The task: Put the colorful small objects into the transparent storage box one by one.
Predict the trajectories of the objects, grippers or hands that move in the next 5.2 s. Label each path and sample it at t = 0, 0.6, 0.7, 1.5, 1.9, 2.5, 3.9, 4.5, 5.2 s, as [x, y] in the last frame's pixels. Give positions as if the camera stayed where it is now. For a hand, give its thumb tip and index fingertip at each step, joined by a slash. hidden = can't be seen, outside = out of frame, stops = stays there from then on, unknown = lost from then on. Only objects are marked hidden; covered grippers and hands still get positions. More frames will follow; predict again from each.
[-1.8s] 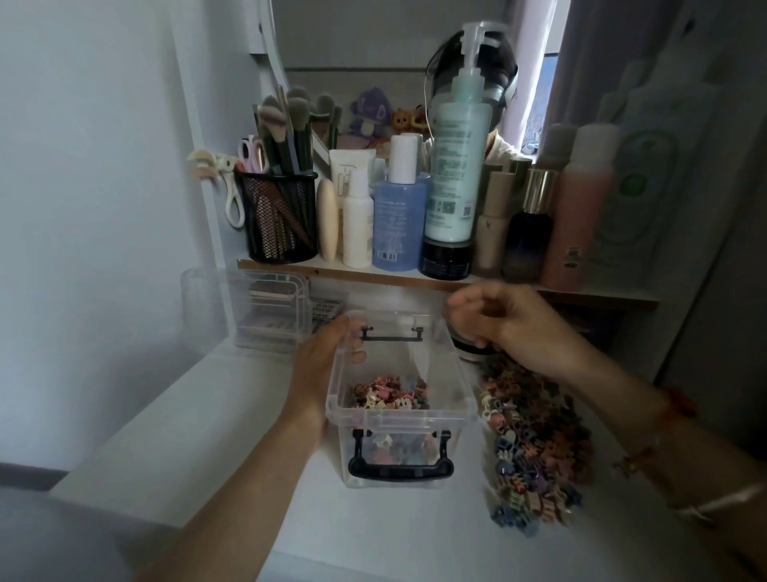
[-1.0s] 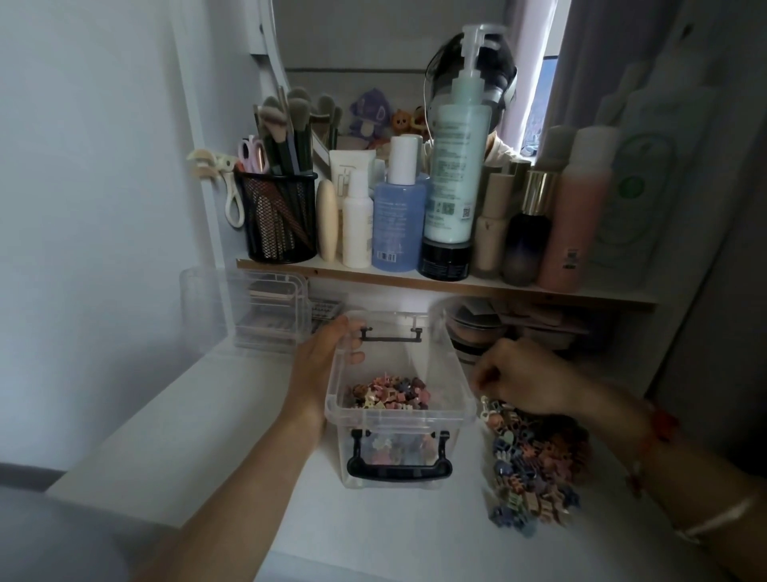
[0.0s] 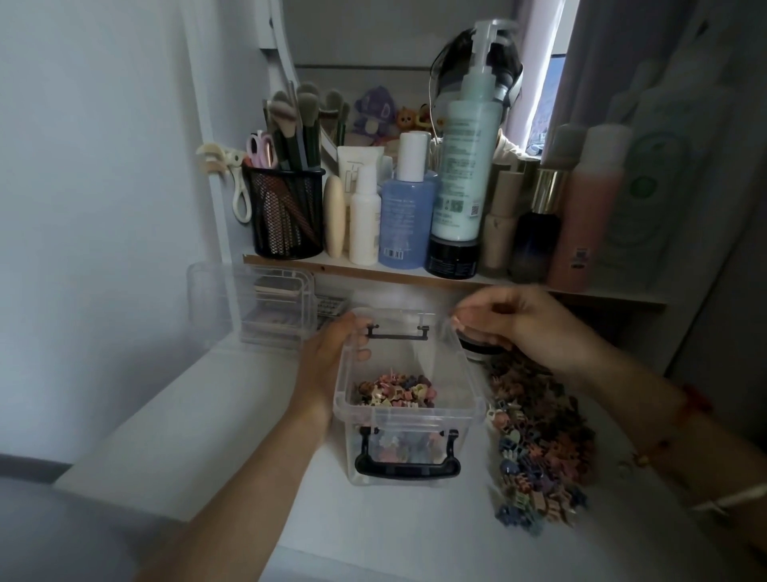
right hand: [448, 314]/[446, 323] [493, 373]/[478, 380] [493, 371]/[477, 380] [495, 373]/[480, 386] [456, 301]/[449, 309] [484, 368]/[468, 371] [481, 323]/[472, 320] [505, 359]/[491, 359] [503, 358]/[490, 362]

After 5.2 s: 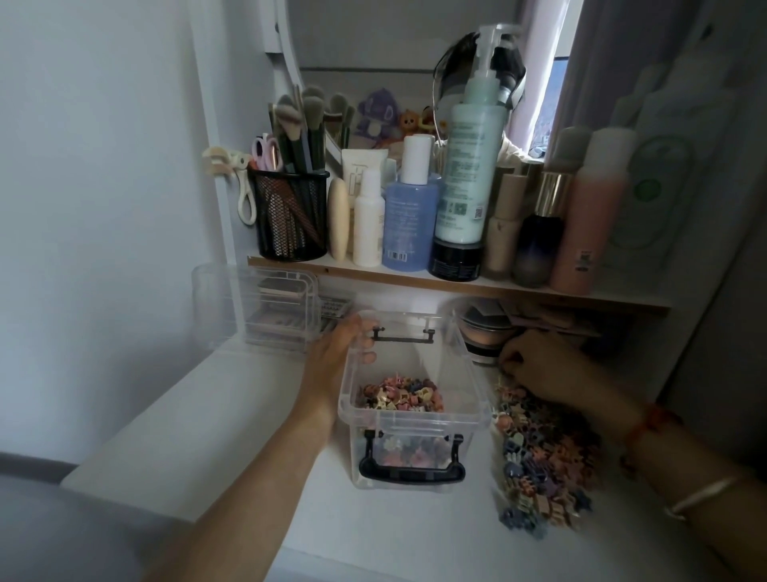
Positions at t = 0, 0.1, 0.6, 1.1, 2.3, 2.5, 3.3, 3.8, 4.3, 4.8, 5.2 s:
small pink hair clip: hidden hidden hidden hidden hidden hidden hidden hidden [480, 374] [475, 365] [412, 398]
right hand: [507, 361]/[494, 364] [504, 365]/[491, 367] [523, 347]/[503, 346] [489, 321]/[479, 325] [493, 366]/[481, 372] [495, 360]/[482, 368] [499, 366]/[488, 371] [505, 347]/[486, 343] [508, 337]/[492, 342] [474, 353]/[464, 361] [488, 370]/[481, 371]

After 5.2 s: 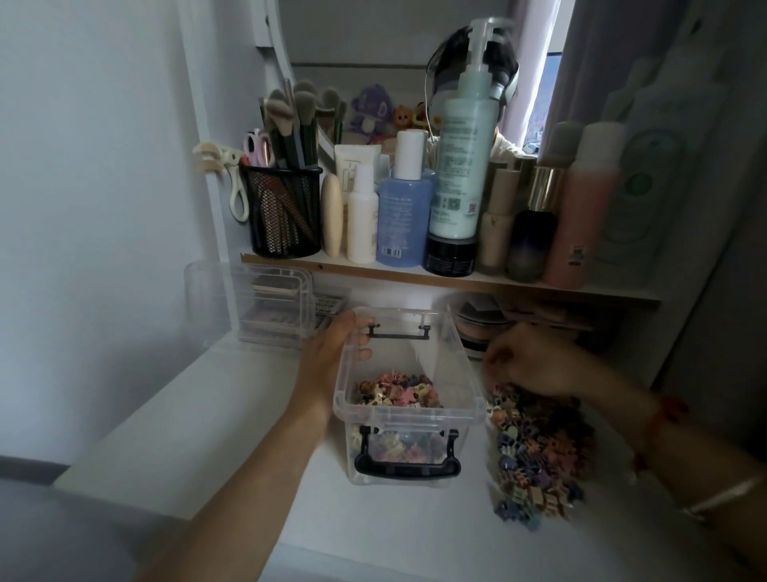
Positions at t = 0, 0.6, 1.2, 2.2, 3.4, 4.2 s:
right hand: [482, 365]/[475, 366] [480, 352]/[469, 353] [455, 318]/[447, 312] [488, 382]/[477, 388] [464, 354]/[450, 350] [511, 360]/[496, 365]

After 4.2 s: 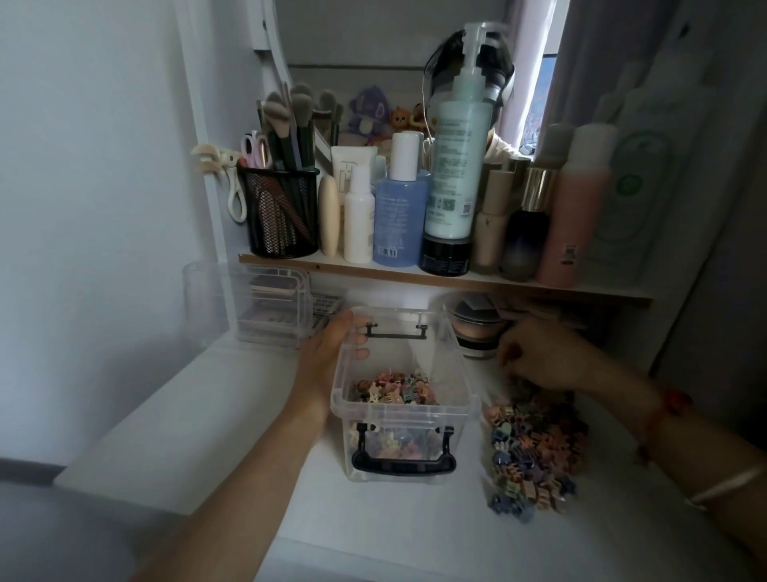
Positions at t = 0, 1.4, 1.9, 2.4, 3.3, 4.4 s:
left hand: [357, 308]/[368, 318] [384, 316]/[389, 320] [367, 313]/[388, 322] [385, 324]/[390, 323] [391, 325]/[389, 322] [382, 321]/[388, 323]
right hand: [506, 358]/[492, 363] [477, 342]/[465, 348] [483, 410]/[473, 409] [467, 299]/[457, 297] [474, 397]/[471, 400] [480, 351]/[469, 352]

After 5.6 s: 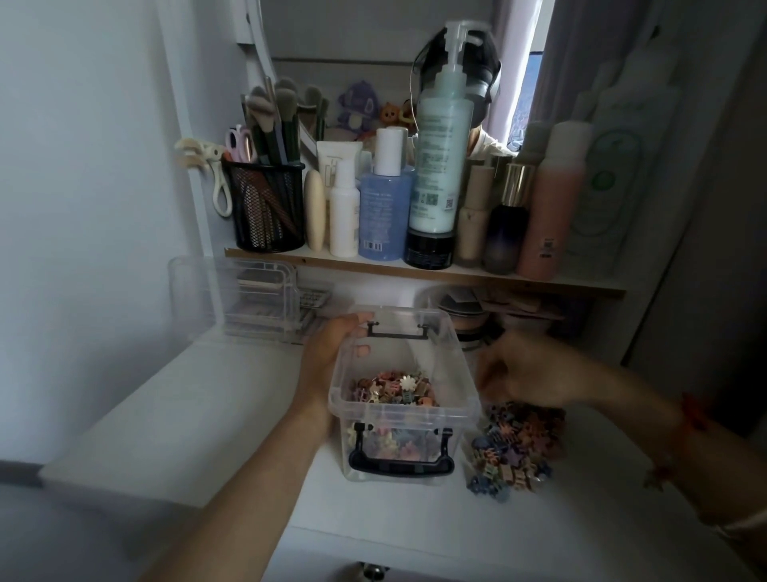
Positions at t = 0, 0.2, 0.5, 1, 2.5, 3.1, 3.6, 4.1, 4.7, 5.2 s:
transparent storage box with black latches: [403, 396] [403, 396] [403, 396] [403, 396] [368, 360] [399, 361] stops
left hand: [368, 316]/[369, 320] [369, 314]/[370, 319] [370, 312]/[372, 318] [368, 321]/[371, 320] [339, 308]/[311, 280] [342, 316]/[351, 317] [348, 323]/[349, 329] [351, 322]/[349, 328] [343, 327]/[348, 332] [344, 326]/[349, 331]
right hand: [474, 396]/[465, 394] [477, 399]/[466, 401] [439, 287]/[439, 288] [450, 432]/[443, 439] [385, 348]/[398, 318] [469, 406]/[457, 412] [448, 360]/[446, 365] [446, 310]/[436, 306] [460, 433]/[451, 442] [463, 442]/[446, 439]

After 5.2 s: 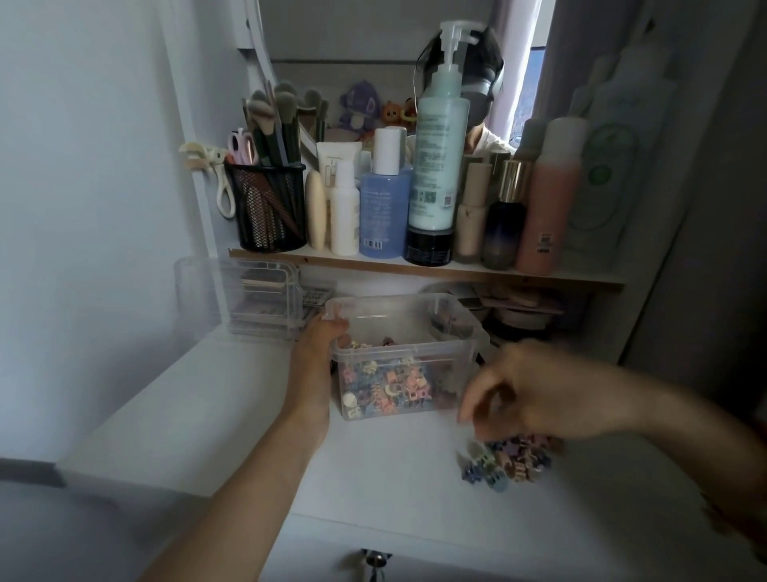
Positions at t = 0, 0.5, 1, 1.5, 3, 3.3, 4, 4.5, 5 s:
dark blue flower hair clip: [472, 474] [472, 474] [446, 347] hidden hidden hidden hidden hidden hidden
small gray-blue hair clip: [497, 482] [497, 482] [497, 482] [497, 482] [493, 478] [443, 327] hidden hidden hidden
right hand: [462, 433]/[445, 430] [442, 315]/[431, 284] [439, 346]/[429, 337] [483, 438]/[471, 443] [483, 498]/[464, 478] [453, 334]/[437, 323] [481, 414]/[467, 419] [480, 328]/[471, 318] [492, 394]/[496, 408]

